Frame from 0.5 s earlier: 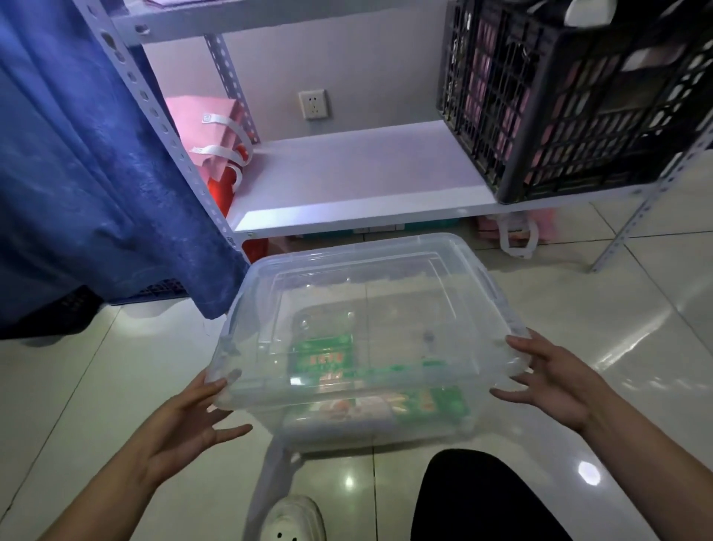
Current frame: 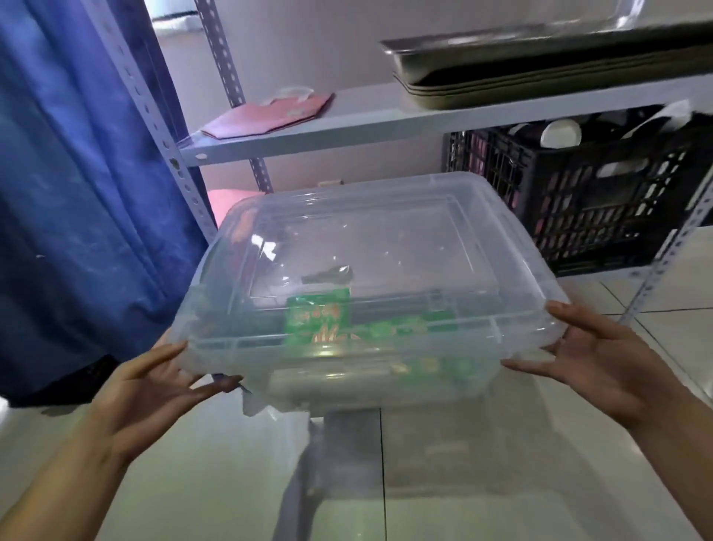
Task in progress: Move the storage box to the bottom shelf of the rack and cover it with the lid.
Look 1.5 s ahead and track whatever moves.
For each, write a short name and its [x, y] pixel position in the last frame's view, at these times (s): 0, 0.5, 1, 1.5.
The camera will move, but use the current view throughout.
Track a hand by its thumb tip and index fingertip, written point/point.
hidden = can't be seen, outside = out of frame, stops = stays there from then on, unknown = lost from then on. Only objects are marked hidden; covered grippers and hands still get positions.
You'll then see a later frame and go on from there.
clear plastic storage box with lid: [368, 296] [360, 265] [353, 224] [357, 209]
left hand: [192, 350]/[215, 321] [207, 301]/[218, 283] [247, 236]/[238, 236] [267, 199]/[253, 185]
right hand: [546, 313]/[520, 285] [512, 262]/[500, 237] [453, 218]/[477, 192] [440, 180]/[463, 162]

